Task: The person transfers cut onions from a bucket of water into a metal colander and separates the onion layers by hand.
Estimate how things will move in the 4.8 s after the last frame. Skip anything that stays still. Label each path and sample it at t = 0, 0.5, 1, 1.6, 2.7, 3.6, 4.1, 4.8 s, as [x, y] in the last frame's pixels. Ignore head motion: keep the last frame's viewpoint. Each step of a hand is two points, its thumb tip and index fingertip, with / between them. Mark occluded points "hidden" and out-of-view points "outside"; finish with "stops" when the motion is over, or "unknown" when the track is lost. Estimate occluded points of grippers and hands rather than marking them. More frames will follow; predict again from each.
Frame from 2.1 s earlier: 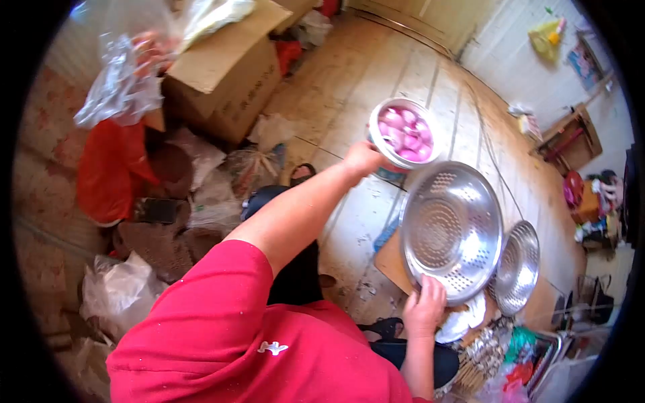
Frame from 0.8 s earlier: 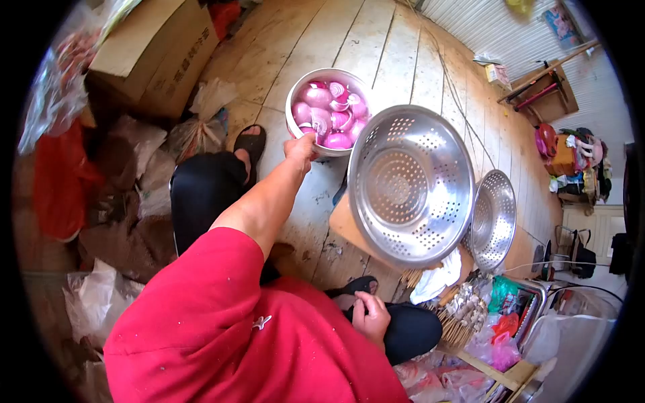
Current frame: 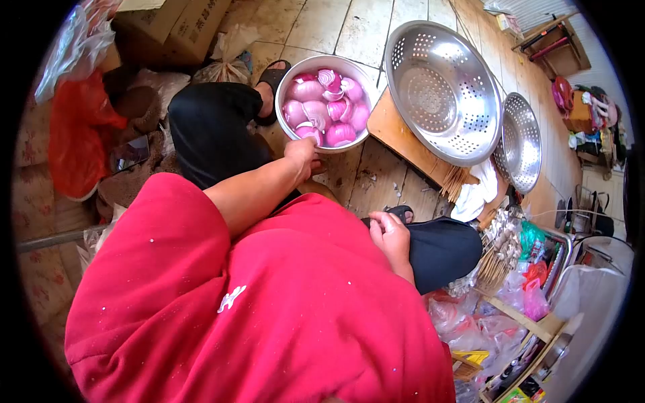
large metal colander: [441, 93] [441, 93] [441, 93] [441, 93] [441, 93] [431, 90] [423, 100] [426, 100]
red onion wedge with loose layer: hidden hidden hidden hidden hidden [349, 59] [402, 112] [402, 112]
left hand: [313, 140]/[312, 142] [352, 103]/[355, 98] [352, 103]/[353, 103] [341, 188]/[349, 182] [344, 113]/[351, 107] [364, 62]/[351, 42] [351, 48]/[352, 37] [326, 132]/[329, 103]
right hand: [373, 222]/[373, 216] [379, 223]/[380, 218] [383, 212]/[383, 206] [376, 210]/[374, 205] [375, 201]/[375, 194] [429, 152]/[425, 144] [427, 164]/[423, 159] [429, 164]/[424, 158]

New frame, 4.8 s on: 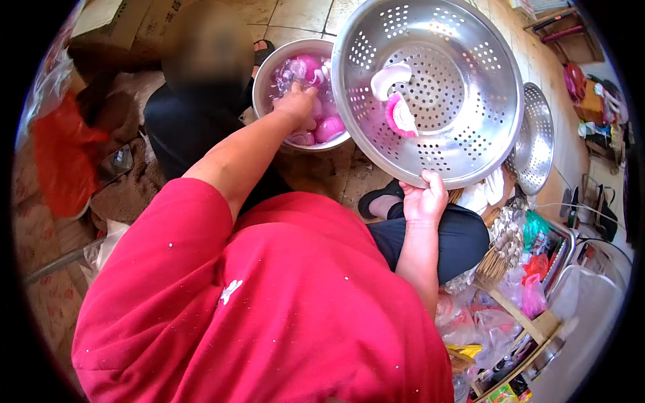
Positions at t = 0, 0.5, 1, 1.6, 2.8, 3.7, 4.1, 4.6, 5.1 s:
large metal colander: [427, 91] [424, 92] [431, 91] [432, 95] [447, 94] stops
red onion half: [302, 99] [302, 74] [350, 34] [433, 93] stops
handful of large red onion chunks: hidden hidden hidden hidden [325, 104] [298, 75] [440, 84] [455, 85] [455, 85]
handful of sliced red onion halves: hidden hidden hidden hidden hidden hidden hidden [329, 89] [314, 88]
left hand: [311, 127]/[314, 93] [320, 93]/[302, 65] [394, 75]/[365, 5] [313, 59]/[300, 35] [326, 56]/[328, 67] [275, 30]/[297, 23] [490, 61]/[474, 52] [317, 33]/[311, 36] [294, 59]/[291, 74]
right hand: [427, 171]/[422, 163] [427, 170]/[421, 160] [429, 170]/[422, 162] [431, 168]/[424, 161] [341, 56]/[348, 71] [318, 53]/[351, 24] [494, 91]/[469, 70] [394, 113]/[390, 91] [345, 73]/[353, 92]

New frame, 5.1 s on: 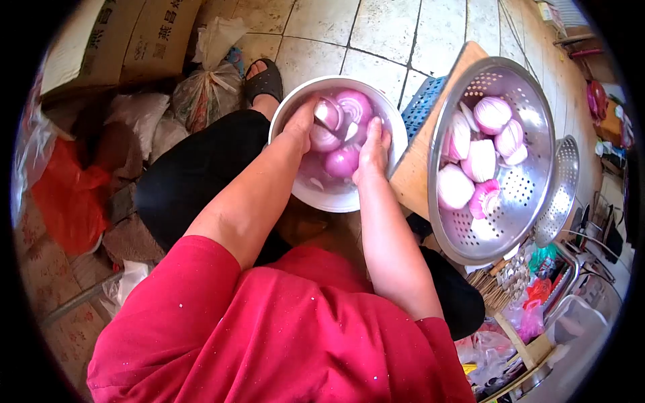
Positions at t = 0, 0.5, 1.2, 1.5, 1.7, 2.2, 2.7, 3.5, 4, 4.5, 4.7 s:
handful of sliced red onion halves: [340, 131] [341, 128] [347, 162] [482, 158] [474, 171] [471, 151] [471, 151] [471, 151] [471, 151] hidden hidden
handful of red onion chunks: hidden hidden hidden hidden hidden [341, 150] [341, 133] [330, 144] [405, 143] [482, 172] [472, 162]
left hand: [316, 93]/[312, 104] [336, 108]/[347, 117] [314, 167]/[340, 143] [526, 177]/[506, 161] [534, 193]/[506, 150] [324, 112]/[312, 118] [333, 90]/[332, 102] [327, 119]/[336, 122] [488, 242]/[471, 152] [544, 209]/[539, 175] [449, 129]/[449, 102]
right hand: [377, 119]/[382, 134] [369, 100]/[353, 105] [442, 209]/[421, 123] [559, 211]/[540, 162] [538, 205]/[525, 175] [366, 158]/[377, 150] [382, 118]/[370, 129] [353, 143]/[350, 138] [483, 212]/[487, 170] [532, 212]/[529, 193] [532, 228]/[533, 211]

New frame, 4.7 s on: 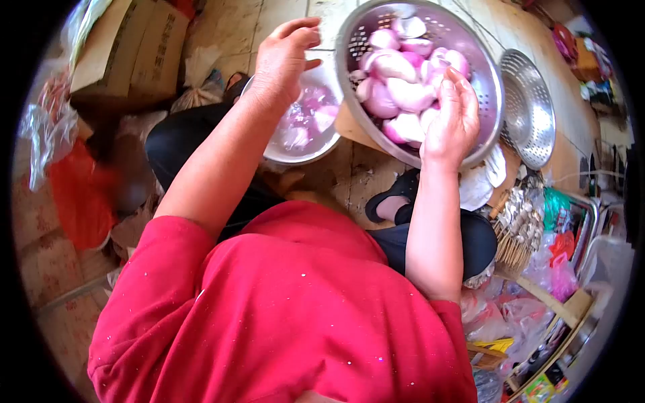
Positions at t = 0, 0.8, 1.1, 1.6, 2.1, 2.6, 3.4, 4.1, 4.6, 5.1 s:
handful of red onion wedges: [305, 117] [303, 108] [303, 106] [280, 105] [404, 60] [385, 80] stops
handful of red onion slices: hidden hidden hidden hidden hidden [286, 99] [308, 105] [271, 105] [430, 59] [418, 68]
left hand: [314, 32]/[319, 23] [284, 80]/[290, 93] [298, 79]/[303, 88] [270, 81]/[277, 85] [391, 17]/[392, 34] [278, 73]/[278, 79] [307, 84]/[314, 95] [256, 89]/[269, 93] [413, 5]/[412, 26] [307, 95]/[290, 82]
right hand: [447, 79]/[445, 71] [322, 87]/[326, 102] [317, 80]/[310, 94] [296, 73]/[286, 88] [460, 27]/[416, 24] [302, 109]/[302, 96] [323, 89]/[323, 104] [276, 91]/[286, 91] [472, 47]/[457, 37] [452, 115]/[462, 97]

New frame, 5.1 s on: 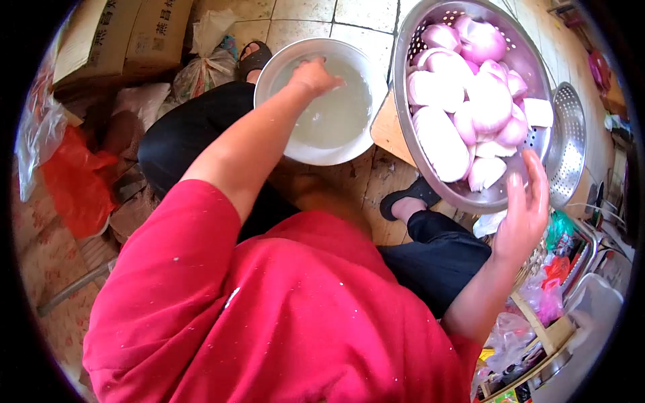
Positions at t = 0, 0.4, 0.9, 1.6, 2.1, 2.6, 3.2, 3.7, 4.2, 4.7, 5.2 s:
small pale onion scraps: hidden hidden hidden hidden hidden hidden [343, 130] [358, 120] [354, 84] [331, 50] [413, 67]
left hand: [339, 82]/[318, 63] [338, 100]/[326, 87] [313, 129]/[313, 125] [334, 95]/[326, 93] [362, 108]/[355, 109] [340, 91]/[336, 80] [336, 133]/[332, 133] [365, 118]/[368, 108] [352, 67]/[355, 71] [337, 43]/[340, 47] [426, 18]/[436, 13]
right hand: [515, 175]/[528, 154] [480, 175]/[491, 147] [464, 170]/[474, 146] [469, 175]/[482, 153] [465, 167]/[476, 146] [462, 178]/[472, 155] [459, 169]/[469, 148] [456, 176]/[470, 148] [448, 180]/[468, 146] [447, 192]/[466, 158] [441, 201]/[461, 168]

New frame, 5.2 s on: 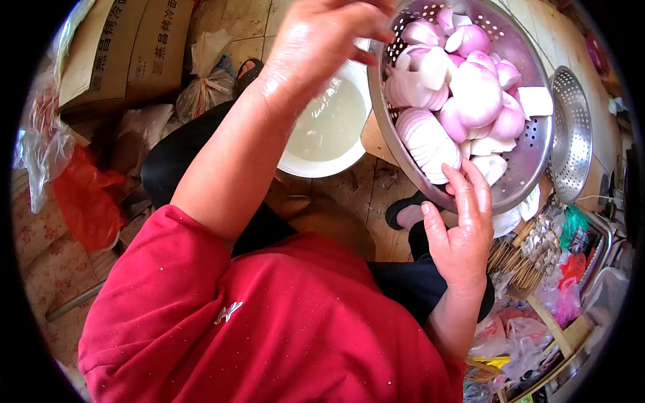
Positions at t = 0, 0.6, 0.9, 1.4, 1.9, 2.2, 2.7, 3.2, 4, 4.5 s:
left hand: [382, 12]/[396, 6] [333, 74]/[337, 78] [324, 87]/[327, 89] [343, 141]/[339, 145] [304, 96]/[298, 90] [315, 139]/[313, 132] [297, 112]/[296, 110] [319, 124]/[319, 120] [301, 138]/[302, 136] [341, 131]/[350, 130]
right hand: [431, 206]/[449, 168] [430, 192]/[443, 157] [431, 193]/[443, 155] [429, 195]/[441, 158] [431, 188]/[442, 156] [431, 181]/[442, 152] [433, 194]/[442, 156] [430, 191]/[439, 154] stops

